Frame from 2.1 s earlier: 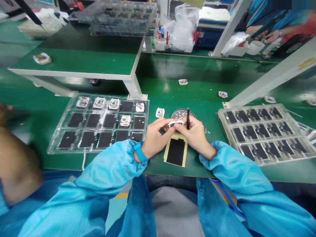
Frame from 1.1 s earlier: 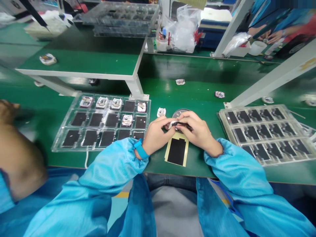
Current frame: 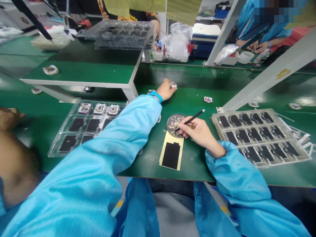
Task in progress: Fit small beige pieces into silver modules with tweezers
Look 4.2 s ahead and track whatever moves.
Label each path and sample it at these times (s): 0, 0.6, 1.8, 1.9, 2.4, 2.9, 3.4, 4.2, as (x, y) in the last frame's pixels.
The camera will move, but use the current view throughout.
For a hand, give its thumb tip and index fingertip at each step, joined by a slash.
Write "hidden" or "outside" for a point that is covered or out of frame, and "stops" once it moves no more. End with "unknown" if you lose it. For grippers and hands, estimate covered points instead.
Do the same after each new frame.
black tweezers: (192, 119) (183, 128) (186, 131) (186, 131) (187, 128) (189, 124) (211, 112) (186, 122)
silver module: (173, 86) (163, 134) (159, 133) (159, 133) (159, 131) (159, 129) (159, 127) (157, 133)
left hand: (175, 89)/(171, 84) (170, 135)/(168, 132) (168, 133)/(167, 129) (168, 133)/(167, 129) (169, 129)/(169, 128) (170, 127)/(171, 125) (169, 125)/(168, 122) (172, 129)/(169, 129)
right hand: (178, 124)/(179, 127) (174, 136)/(177, 135) (173, 134)/(174, 132) (173, 134)/(174, 132) (174, 132)/(176, 130) (176, 128)/(180, 126) (199, 116)/(196, 123) (175, 129)/(177, 127)

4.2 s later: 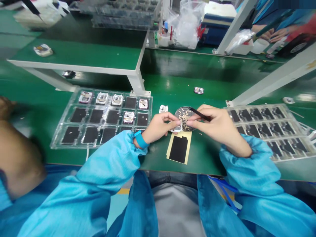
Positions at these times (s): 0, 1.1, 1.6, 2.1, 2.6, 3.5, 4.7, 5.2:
black tweezers: (200, 115) (192, 113) (192, 113) (194, 112) (195, 112) (194, 112) (189, 120) (210, 109)
silver module: (176, 126) (180, 117) (181, 116) (184, 116) (184, 116) (185, 118) (185, 117) (174, 99)
left hand: (183, 122)/(179, 122) (181, 125)/(182, 112) (181, 123)/(181, 110) (183, 125)/(181, 111) (184, 123)/(182, 111) (182, 123)/(184, 118) (178, 119)/(182, 115) (175, 83)/(167, 79)
right hand: (188, 122)/(190, 121) (183, 119)/(185, 126) (183, 118)/(188, 127) (183, 120)/(186, 114) (183, 119)/(187, 115) (180, 118)/(184, 120) (187, 121)/(185, 119) (204, 107)/(199, 111)

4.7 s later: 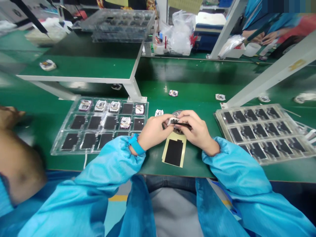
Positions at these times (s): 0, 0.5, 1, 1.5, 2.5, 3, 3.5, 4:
black tweezers: (182, 124) (200, 112) (197, 126) (189, 128) (192, 127) (192, 129) (193, 126) (194, 123)
silver module: (173, 122) (162, 105) (152, 91) stops
silver module with purple rim: (173, 93) (173, 93) (175, 106) (170, 132) (171, 138) (171, 138) (171, 135) (170, 133)
left hand: (171, 123)/(176, 119) (170, 88)/(163, 85) (177, 114)/(172, 103) (177, 140)/(176, 131) (174, 139)/(174, 134) (173, 139)/(174, 134) (174, 135)/(175, 131) (175, 131)/(176, 128)
right hand: (179, 125)/(178, 123) (195, 111)/(191, 115) (182, 133)/(184, 133) (178, 135)/(182, 133) (179, 133)/(181, 132) (178, 135)/(179, 134) (180, 133)/(183, 131) (181, 130)/(185, 128)

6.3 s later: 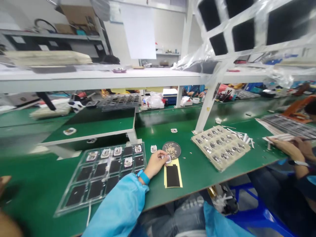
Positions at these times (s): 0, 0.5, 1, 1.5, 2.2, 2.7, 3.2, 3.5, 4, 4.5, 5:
black tweezers: hidden (187, 58) (213, 129) (207, 133) (175, 148) (173, 148) (173, 148) stops
silver module with purple rim: (168, 159) (167, 158) (170, 159) (167, 155) stops
left hand: (171, 157)/(167, 156) (171, 156)/(167, 155) (172, 156)/(169, 156) (166, 149)/(169, 152) (163, 147)/(167, 150) (168, 152)/(168, 148) (169, 154)/(169, 147) (169, 154)/(167, 147) (169, 153)/(168, 148) (168, 153)/(169, 149) (167, 154)/(168, 151)

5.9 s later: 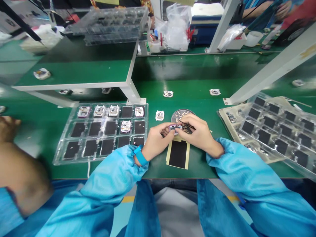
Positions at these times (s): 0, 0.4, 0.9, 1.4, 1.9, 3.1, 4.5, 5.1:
black tweezers: (188, 125) (190, 126) (189, 126) (197, 118) (186, 131) (196, 115) (194, 127) (198, 125)
silver module with purple rim: (175, 128) (176, 131) (175, 130) (175, 131) (172, 131) (176, 90) (151, 94) (151, 94)
silver module: (168, 94) (168, 94) (168, 94) (168, 94) (168, 94) (168, 94) (171, 131) (173, 135)
left hand: (175, 131)/(178, 126) (176, 132)/(178, 127) (176, 131)/(178, 127) (175, 131)/(178, 126) (174, 133)/(178, 126) (174, 90)/(176, 84) (179, 129)/(173, 127) (177, 133)/(175, 130)
right hand: (179, 129)/(178, 125) (182, 128)/(183, 126) (180, 129)/(181, 127) (186, 120)/(186, 120) (180, 133)/(177, 130) (191, 116)/(190, 118) (185, 134)/(188, 132) (187, 130)/(190, 129)

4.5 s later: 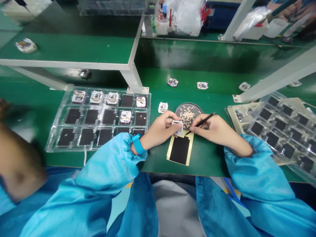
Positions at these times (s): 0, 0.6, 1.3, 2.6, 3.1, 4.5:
black tweezers: (199, 124) (207, 122) (205, 123) (209, 119) (206, 124) (263, 128)
silver module: (177, 127) (178, 131) (179, 131) (178, 125) (179, 126) (188, 130)
right hand: (189, 130)/(192, 128) (193, 126)/(196, 125) (191, 127)/(193, 127) (195, 126)/(198, 123) (192, 127)/(194, 125) (258, 127)/(263, 132)

